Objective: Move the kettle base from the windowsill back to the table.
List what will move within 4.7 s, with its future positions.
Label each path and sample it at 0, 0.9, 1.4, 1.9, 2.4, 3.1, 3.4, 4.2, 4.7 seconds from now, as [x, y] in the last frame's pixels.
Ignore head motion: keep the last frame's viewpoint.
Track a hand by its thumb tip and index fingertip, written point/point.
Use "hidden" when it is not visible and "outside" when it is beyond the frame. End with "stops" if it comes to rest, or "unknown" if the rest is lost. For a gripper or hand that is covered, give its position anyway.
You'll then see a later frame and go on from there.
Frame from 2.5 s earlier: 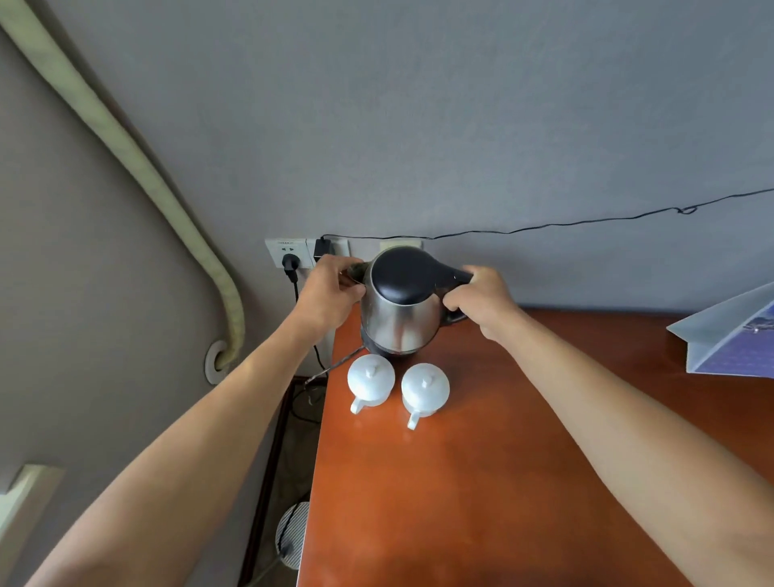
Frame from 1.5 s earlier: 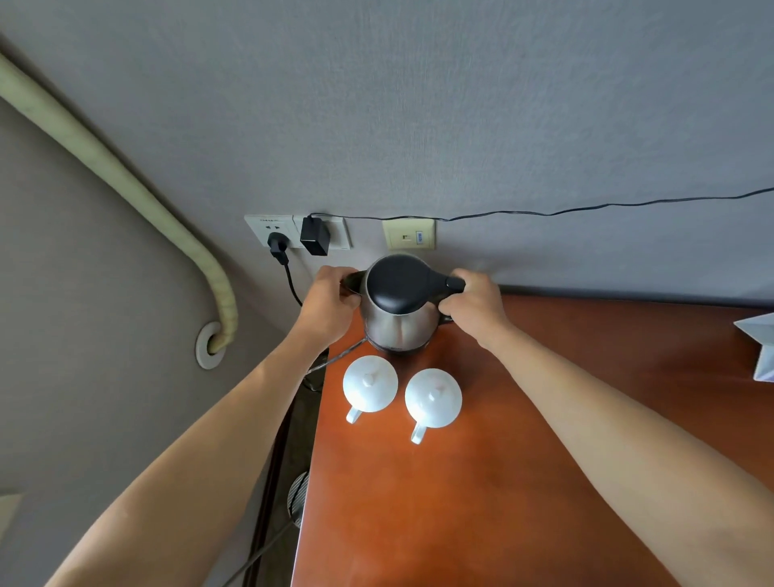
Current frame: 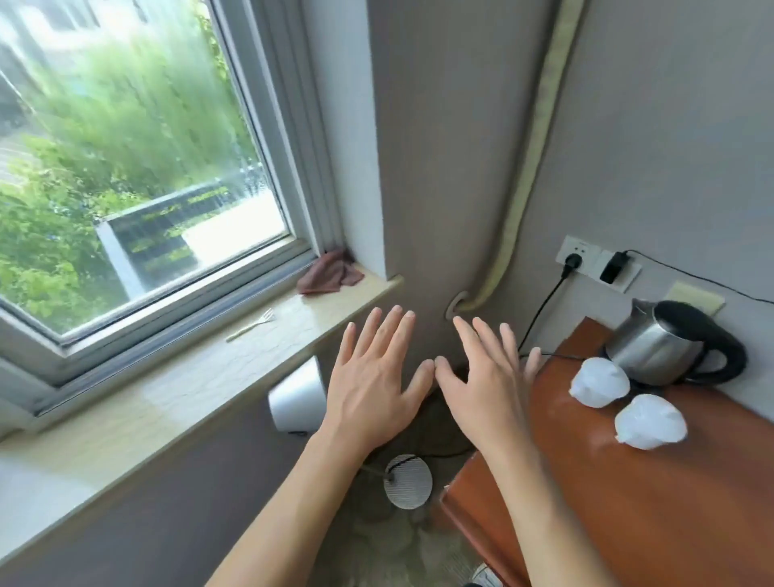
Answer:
round black kettle base: hidden outside outside outside outside outside [165, 564] [590, 526] [759, 514]
left hand: [429, 359]/[409, 309] outside outside outside outside outside [139, 536]/[153, 491] [597, 494]/[587, 464] [693, 461]/[683, 420]
right hand: [439, 357]/[457, 316] outside outside outside outside outside [206, 517]/[220, 485] [603, 573]/[644, 569] outside

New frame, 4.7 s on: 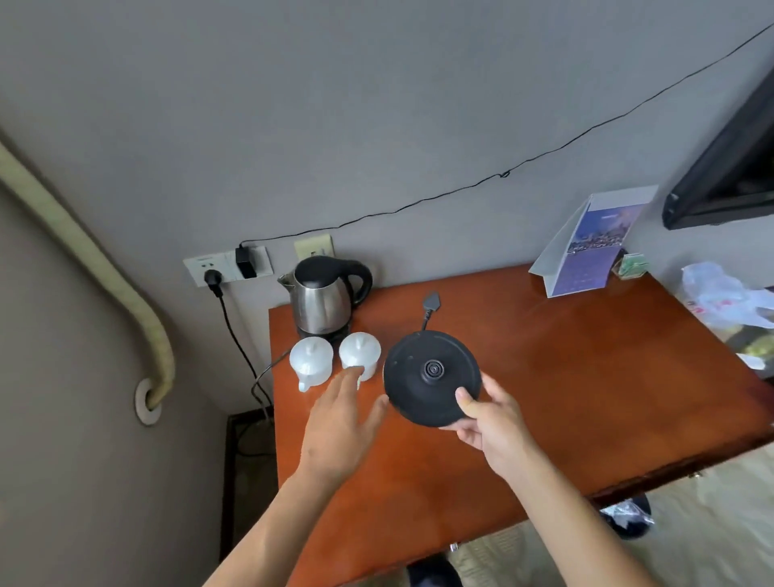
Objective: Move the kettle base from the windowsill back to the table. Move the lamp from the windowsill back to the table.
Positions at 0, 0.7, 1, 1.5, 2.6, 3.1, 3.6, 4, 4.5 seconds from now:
round black kettle base: [432, 378] [403, 317] stops
left hand: [383, 392]/[361, 363] [393, 324]/[368, 306] [394, 319]/[368, 302] [378, 344]/[346, 323] unknown
right hand: [453, 396]/[464, 370] [416, 320]/[420, 311] [413, 320]/[426, 320] [387, 303]/[385, 287] unknown

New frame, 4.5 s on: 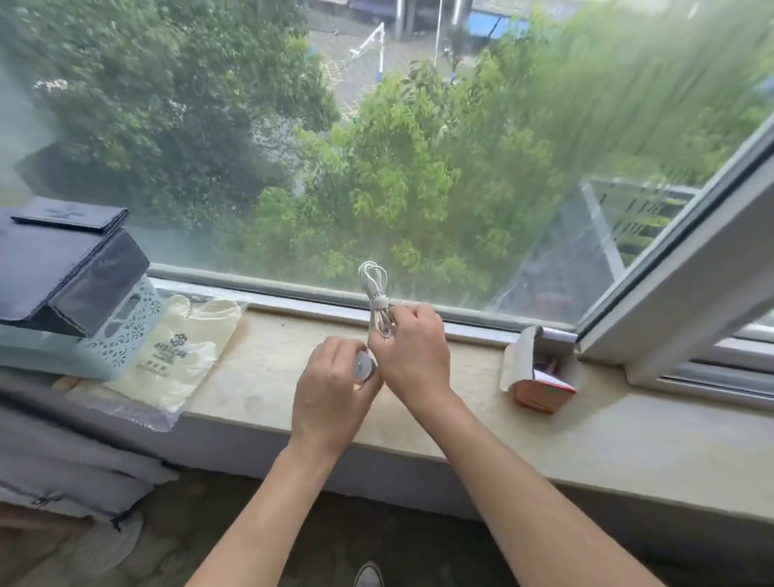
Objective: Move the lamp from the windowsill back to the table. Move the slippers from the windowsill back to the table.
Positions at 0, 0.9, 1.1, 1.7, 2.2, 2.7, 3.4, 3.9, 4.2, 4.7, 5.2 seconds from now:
white plug with bundled cord: [375, 317] outside outside hidden outside outside outside stops
left hand: [381, 366]/[362, 360] outside outside outside unknown
right hand: [378, 326]/[386, 327] outside outside outside outside outside outside outside outside/[680, 517] [541, 583]/[504, 458] [372, 466]/[362, 409]

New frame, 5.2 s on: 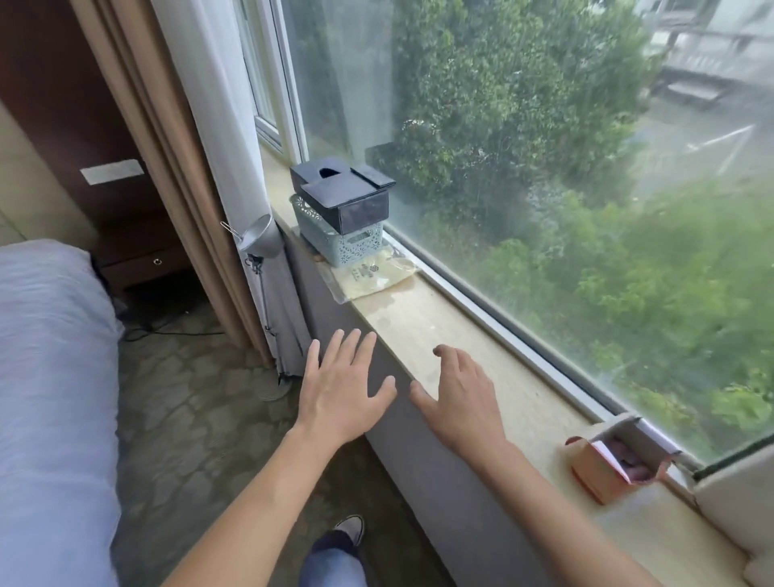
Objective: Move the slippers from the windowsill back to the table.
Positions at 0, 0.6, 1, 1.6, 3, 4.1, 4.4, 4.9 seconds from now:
yellow slippers in clear packet: [369, 274] [367, 262] [370, 259] [418, 299] hidden hidden hidden hidden
left hand: [391, 372]/[369, 327] [367, 292]/[363, 284] [365, 278]/[366, 265] [417, 294]/[421, 291] unknown
right hand: [414, 379]/[435, 351] [385, 271]/[389, 266] [390, 271]/[389, 267] [454, 322]/[443, 304] unknown

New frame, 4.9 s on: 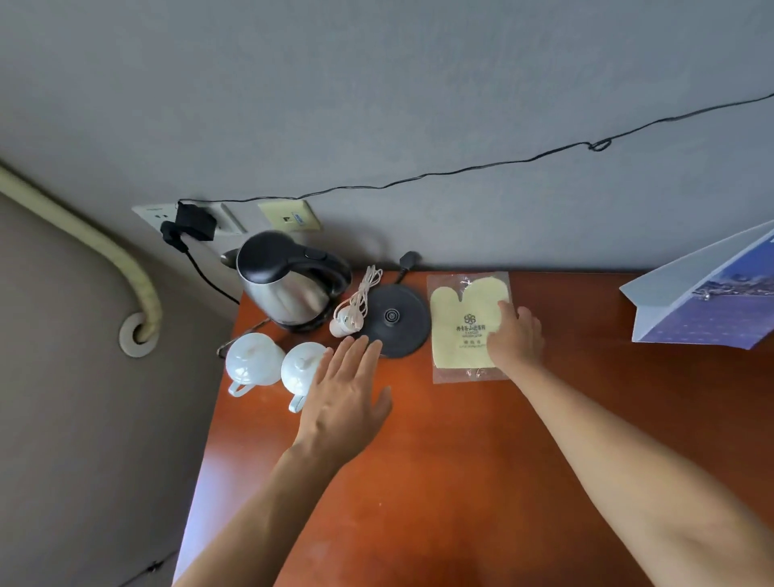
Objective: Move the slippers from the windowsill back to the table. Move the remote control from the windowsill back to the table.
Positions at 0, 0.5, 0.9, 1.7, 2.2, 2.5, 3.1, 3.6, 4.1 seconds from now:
left hand: [384, 387]/[370, 345] [256, 447]/[230, 401] outside unknown
right hand: [501, 334]/[501, 307] [307, 392]/[293, 352] outside unknown

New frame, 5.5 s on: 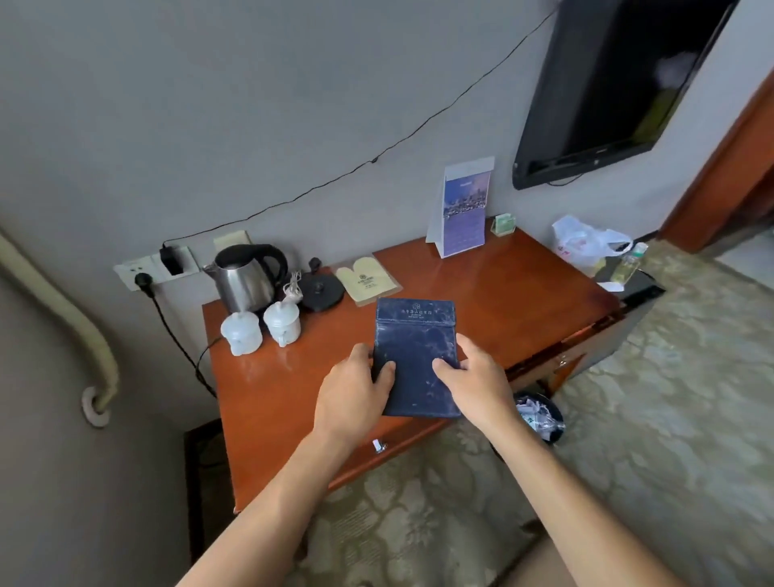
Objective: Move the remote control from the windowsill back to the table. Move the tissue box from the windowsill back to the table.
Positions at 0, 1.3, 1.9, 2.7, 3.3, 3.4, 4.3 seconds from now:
flat dark leather pad holder: [416, 357] [447, 243] [423, 248] [427, 238] [436, 234] [436, 233] [450, 216]
left hand: [388, 359]/[372, 365] [435, 265]/[420, 258] [422, 273]/[407, 267] [431, 267]/[416, 256] [440, 262]/[425, 252] [440, 262]/[425, 252] [405, 270]/[373, 263]
right hand: [434, 358]/[438, 345] [457, 261]/[455, 249] [431, 278]/[431, 259] [434, 271]/[431, 255] [442, 267]/[440, 251] [442, 266]/[439, 250] [404, 274]/[392, 261]

